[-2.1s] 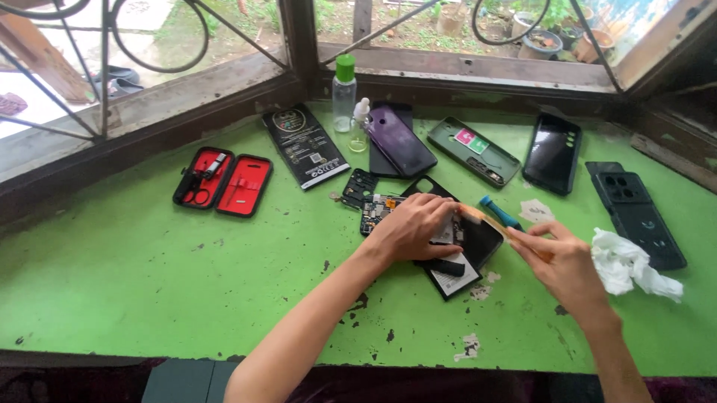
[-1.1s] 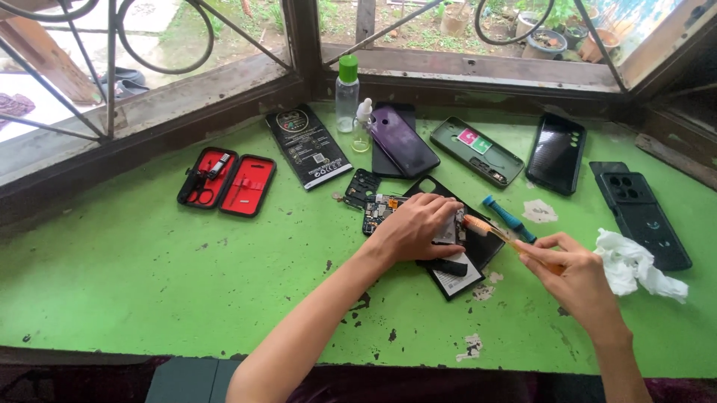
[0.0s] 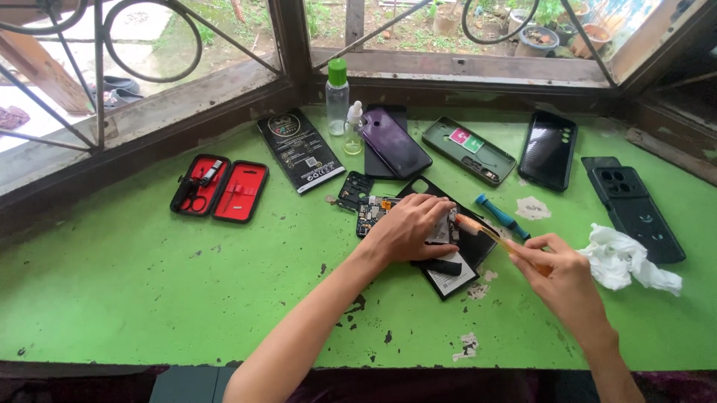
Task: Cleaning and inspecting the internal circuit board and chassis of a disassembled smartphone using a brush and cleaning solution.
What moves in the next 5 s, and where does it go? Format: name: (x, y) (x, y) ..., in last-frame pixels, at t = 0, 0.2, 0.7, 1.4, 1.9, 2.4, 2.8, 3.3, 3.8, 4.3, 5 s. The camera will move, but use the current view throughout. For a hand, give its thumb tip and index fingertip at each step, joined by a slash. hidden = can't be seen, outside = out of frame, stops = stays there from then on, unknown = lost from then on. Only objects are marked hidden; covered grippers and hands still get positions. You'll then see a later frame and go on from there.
orange toothbrush: (501, 242) (500, 247) (496, 250) (495, 254) (499, 259) (522, 215) (523, 206) (510, 203) (507, 215) (510, 220) (500, 220)
opened phone chassis with circuit board: (408, 221) (407, 221) (407, 221) (409, 221) (410, 220) (411, 221) (417, 227) (424, 222) (424, 228) stops
left hand: (459, 250)/(454, 204) (459, 249)/(454, 205) (459, 251)/(455, 205) (460, 251)/(457, 204) (460, 251)/(456, 204) (437, 248)/(434, 203) (426, 230)/(447, 214) (431, 222)/(455, 218) (444, 236)/(459, 232) (446, 239)/(461, 236) (449, 242)/(461, 239)
right hand: (513, 264)/(511, 247) (517, 266)/(513, 253) (510, 275)/(507, 251) (509, 281)/(508, 258) (522, 274)/(512, 262) (534, 233)/(528, 204) (530, 222)/(521, 200) (510, 207)/(509, 192) (510, 217)/(509, 204) (511, 223)/(509, 211) (506, 222)/(505, 210)

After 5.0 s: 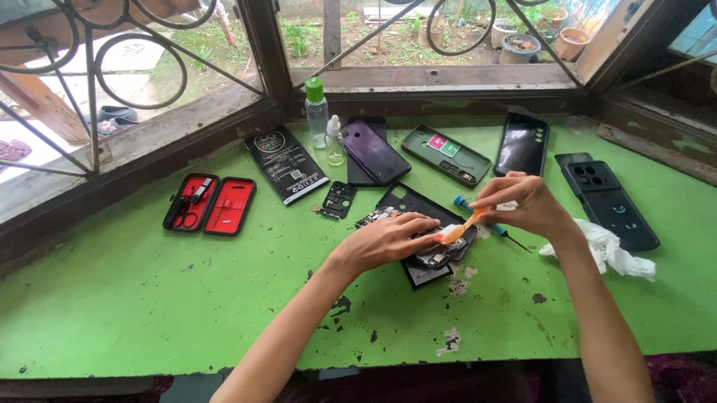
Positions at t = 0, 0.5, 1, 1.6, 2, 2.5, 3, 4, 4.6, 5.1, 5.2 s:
orange toothbrush: (473, 219) (475, 223) (483, 219) (469, 226) (476, 223) (485, 220) (472, 222) (463, 235) (485, 210) (460, 228) (461, 230)
opened phone chassis with circuit board: (404, 235) (402, 233) (404, 233) (405, 234) (403, 233) (402, 231) (401, 225) (397, 224) stops
left hand: (426, 244)/(437, 241) (420, 239)/(437, 233) (422, 242)/(438, 238) (422, 241)/(436, 240) (423, 240)/(436, 238) (413, 237)/(438, 234) (422, 242)/(439, 239) (419, 240)/(438, 231) (415, 233)/(434, 228) (420, 241)/(436, 231) (420, 238)/(435, 230)
right hand: (478, 222)/(476, 210) (480, 224)/(477, 212) (491, 220)/(489, 207) (471, 230)/(469, 217) (482, 224)/(481, 211) (495, 225)/(487, 209) (481, 229)/(473, 216) (473, 242)/(464, 225) (495, 218)/(491, 200) (470, 236)/(462, 219) (472, 237)/(466, 220)

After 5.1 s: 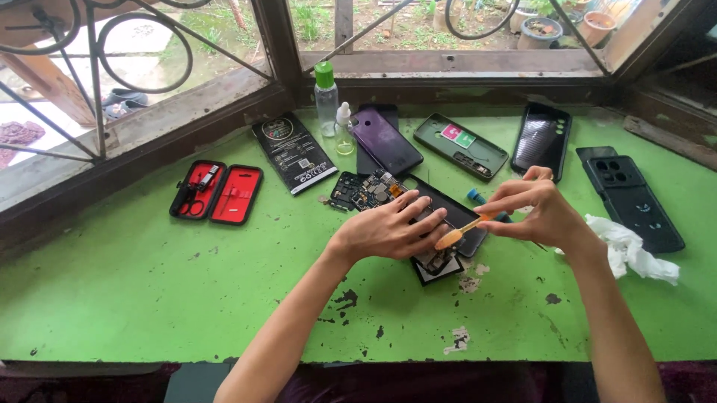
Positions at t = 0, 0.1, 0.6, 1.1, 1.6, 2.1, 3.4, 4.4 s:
orange toothbrush: (473, 224) (474, 225) (497, 208) (485, 197) (487, 187) (461, 193) stops
opened phone chassis with circuit board: (406, 218) (404, 218) (404, 215) (404, 211) (390, 202) (400, 203) (389, 191) (386, 195)
left hand: (431, 236)/(449, 226) (431, 233)/(447, 226) (426, 230)/(444, 220) (425, 223)/(440, 216) (418, 207)/(428, 193) (429, 211)/(438, 195) (415, 185)/(445, 186) (409, 188)/(437, 188)
right hand: (483, 233)/(476, 215) (486, 233)/(479, 216) (508, 214)/(504, 197) (491, 207)/(487, 188) (488, 191)/(487, 184) (477, 199)/(467, 174) (322, 90)/(325, 51) (325, 83)/(324, 66)

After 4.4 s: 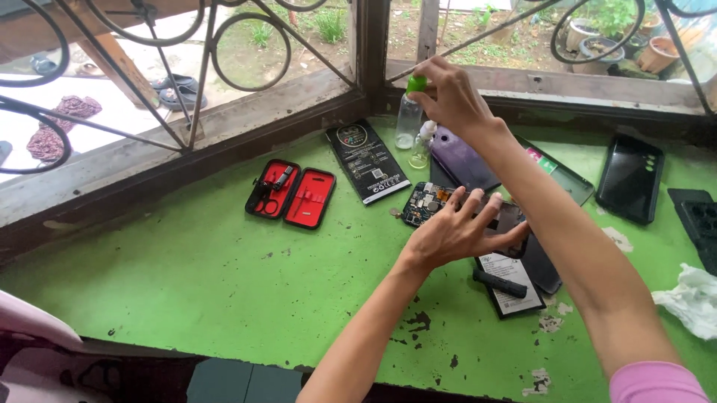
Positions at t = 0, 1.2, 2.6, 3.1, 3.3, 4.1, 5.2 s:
opened phone chassis with circuit board: (466, 219) (468, 218) (451, 207) stops
clear bottle with green cap: (410, 112) (471, 47) (540, 204) (572, 198) (575, 195) (580, 193) (582, 194)
left hand: (489, 214)/(530, 221) (494, 218)/(533, 223) (471, 206)/(501, 198) (470, 208)/(500, 199) (472, 209)/(502, 201) stops
right hand: (410, 97)/(413, 80) (464, 41)/(486, 17) (523, 214)/(523, 176) (530, 201)/(511, 183) (534, 198)/(514, 183) (543, 194)/(519, 182) (542, 196)/(520, 185)

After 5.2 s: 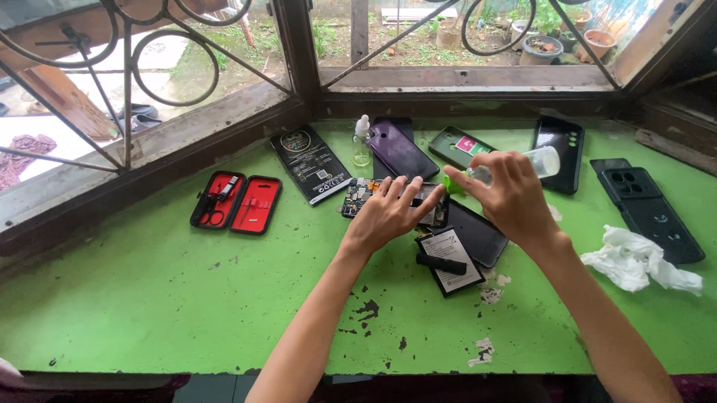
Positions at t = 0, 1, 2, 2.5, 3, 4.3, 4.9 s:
clear bottle with green cap: (502, 170) (361, 54) (335, 107) stops
left hand: (415, 199)/(438, 188) (423, 196)/(453, 188) (425, 206)/(441, 194) (419, 204)/(434, 189) (418, 202)/(429, 194) (427, 212)/(448, 206) (427, 210)/(445, 206)
right hand: (471, 176)/(449, 168) (350, 59)/(363, 30) (327, 113)/(324, 76) (319, 94)/(334, 53) (448, 192)/(455, 172) (455, 205)/(456, 196) (456, 205)/(456, 194)

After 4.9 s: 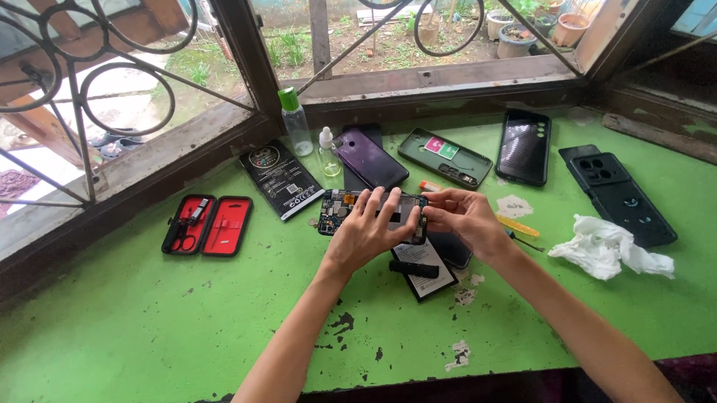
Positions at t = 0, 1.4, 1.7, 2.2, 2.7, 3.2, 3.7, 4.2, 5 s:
opened phone chassis with circuit board: (373, 216) (376, 215) (374, 216) (376, 210) (400, 163) (379, 183) (375, 183) (377, 184) (375, 190)
left hand: (397, 216)/(413, 211) (408, 224)/(426, 222) (403, 221)/(423, 222) (383, 200)/(414, 195) (400, 209)/(350, 175) (418, 224)/(370, 183) (409, 225)/(371, 187) (403, 223)/(367, 189) (407, 211)/(368, 196)
right hand: (426, 209)/(427, 197) (429, 212)/(426, 209) (429, 208)/(421, 210) (429, 209)/(421, 207) (452, 184)/(444, 182) (428, 206)/(424, 204) (422, 216)/(419, 206) (419, 217)/(420, 209) (417, 226)/(417, 219)

